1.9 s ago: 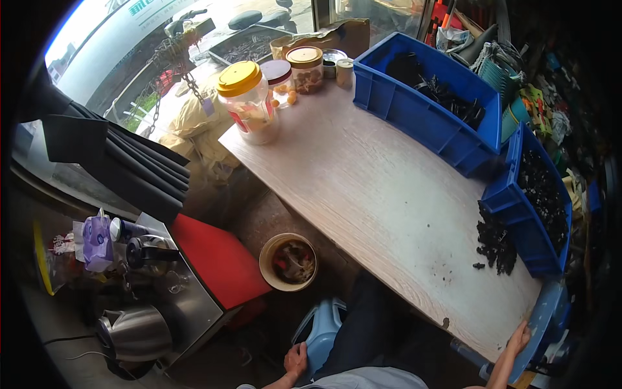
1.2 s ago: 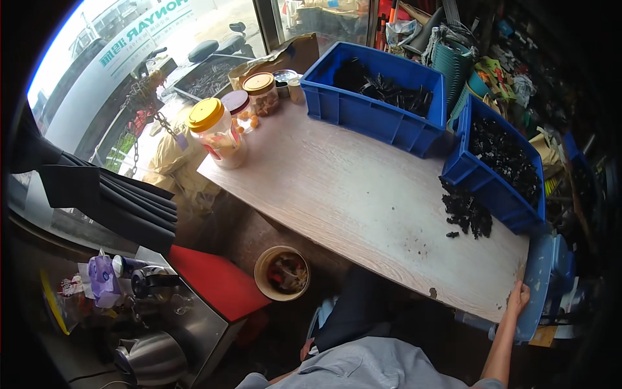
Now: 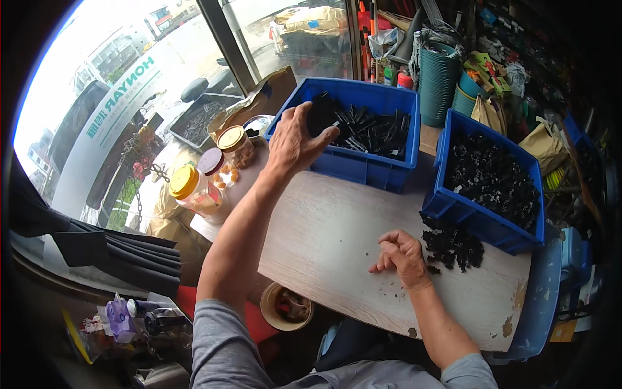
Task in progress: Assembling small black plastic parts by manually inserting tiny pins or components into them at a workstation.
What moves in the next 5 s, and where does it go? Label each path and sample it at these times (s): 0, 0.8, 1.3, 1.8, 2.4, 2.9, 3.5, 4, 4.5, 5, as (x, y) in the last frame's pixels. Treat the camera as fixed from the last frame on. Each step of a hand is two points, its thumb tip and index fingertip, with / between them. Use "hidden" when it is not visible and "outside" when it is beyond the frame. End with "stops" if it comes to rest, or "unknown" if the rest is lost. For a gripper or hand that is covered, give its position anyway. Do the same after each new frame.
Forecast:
handful of black plastic clips: hidden hidden hidden hidden hidden (331, 112) (325, 106) (297, 134) (314, 198) (339, 199)
left hand: (337, 131)/(308, 102) (366, 117)/(352, 95) (352, 122)/(348, 104) (334, 128)/(330, 116) (323, 135)/(321, 125) (319, 126)/(316, 116) (301, 124)/(295, 112) (245, 178)/(228, 163) (296, 216)/(288, 201) (346, 208)/(331, 177)
right hand: (384, 242)/(380, 243) (412, 201)/(406, 201) (402, 204)/(395, 205) (379, 220)/(371, 221) (371, 227)/(362, 227) (371, 226)/(360, 227) (365, 253)/(355, 249) (357, 280)/(346, 275) (370, 242)/(361, 241) (392, 225)/(382, 223)

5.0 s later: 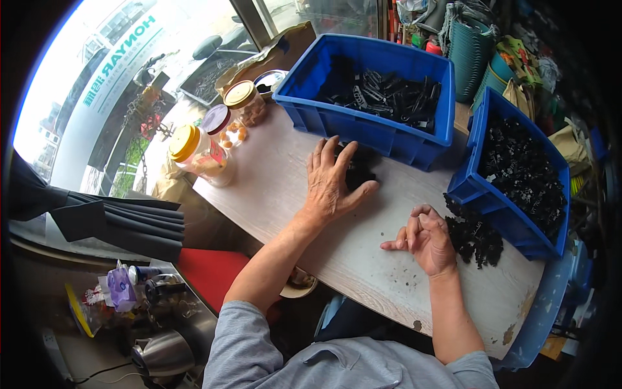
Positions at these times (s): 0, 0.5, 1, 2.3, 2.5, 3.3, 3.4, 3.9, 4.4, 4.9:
handful of black plastic clips: hidden hidden hidden (397, 84) (398, 87) (412, 68) (414, 62) (393, 34) (358, 138) (382, 141)
left hand: (368, 185)/(352, 144) (378, 104)/(358, 73) (420, 108)/(413, 74) (396, 97)/(399, 87) (393, 101)/(401, 91) (410, 81)/(409, 64) (411, 76)/(409, 58) (401, 52)/(390, 29) (355, 145)/(355, 118) (407, 134)/(390, 96)
right hand: (424, 216)/(412, 211) (441, 203)/(430, 200) (452, 195)/(442, 193) unknown

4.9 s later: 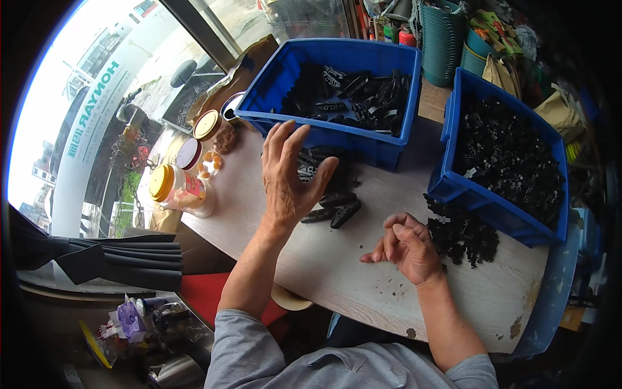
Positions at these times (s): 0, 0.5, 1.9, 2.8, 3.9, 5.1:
handful of black plastic clips: hidden hidden (371, 89) (275, 116) (283, 161) (283, 161)
small black plastic piece: (357, 182) (357, 182) (357, 182) (357, 182) hidden (286, 235)
left hand: (336, 162)/(308, 124) (401, 121)/(397, 75) (377, 99)/(381, 77) (298, 119)/(280, 92) (370, 180)/(369, 174) (284, 239)/(278, 236)
right hand: (399, 227)/(386, 225) (407, 217)/(394, 216) (410, 214)/(398, 213) (405, 216)/(393, 215) (399, 221)/(388, 218) (382, 236)/(370, 234)

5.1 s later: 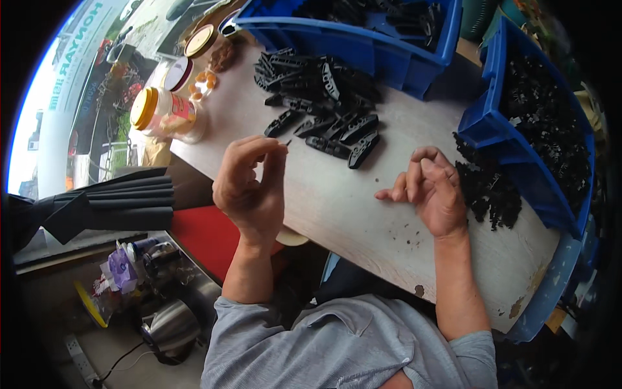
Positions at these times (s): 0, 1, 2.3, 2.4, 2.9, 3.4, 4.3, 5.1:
handful of black plastic clips: hidden hidden hidden hidden (440, 3) outside outside (382, 27)
left hand: (283, 153)/(274, 147) (384, 37)/outside (426, 16)/outside (424, 17)/outside (431, 16)/outside (436, 9)/outside outside outside
right hand: (429, 163)/(410, 158) (452, 162)/(436, 156) (454, 126)/(434, 120) (450, 129)/(431, 121) (455, 127)/(435, 119) (460, 125)/(444, 121) stops

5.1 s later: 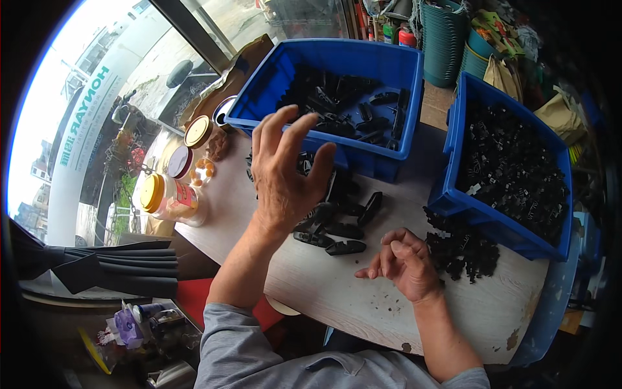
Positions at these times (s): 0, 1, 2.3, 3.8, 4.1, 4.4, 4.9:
left hand: (330, 144)/(313, 110) (351, 98)/(334, 68) (345, 92)/(351, 77) (343, 125)/(336, 79) (351, 141)/(358, 100) (344, 126)/(354, 97) (347, 119)/(355, 94)
right hand: (397, 245)/(384, 242) (413, 231)/(401, 228) (403, 235)/(389, 233) (405, 248)/(392, 244) (407, 240)/(394, 237) (405, 238)/(394, 235) (409, 241)/(397, 238)

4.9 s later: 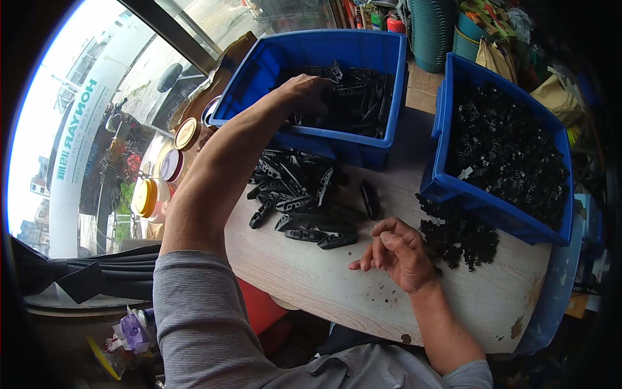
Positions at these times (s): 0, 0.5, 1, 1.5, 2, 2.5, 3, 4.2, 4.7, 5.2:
handful of black plastic clips: (326, 97) (276, 51) (262, 174) (288, 183) stops
handful of black plastic clips: hidden hidden hidden hidden hidden hidden hidden (369, 90) (370, 89) (348, 66)
left hand: (321, 112)/(329, 86) (291, 64)/(280, 44) (263, 180)/(244, 161) (291, 148)/(261, 111) (361, 102)/(352, 60) (348, 100)/(358, 72) (362, 98)/(360, 73) (356, 105)/(370, 72) (355, 105)/(367, 74) (356, 85)/(353, 63)
right hand: (386, 236)/(373, 233) (386, 243)/(372, 241) (371, 248)/(358, 246) (376, 246)/(364, 243) (390, 230)/(376, 229) (387, 227)/(373, 224) (394, 229)/(382, 227) (390, 231)/(376, 228) (393, 233)/(379, 230) (394, 237)/(382, 235)

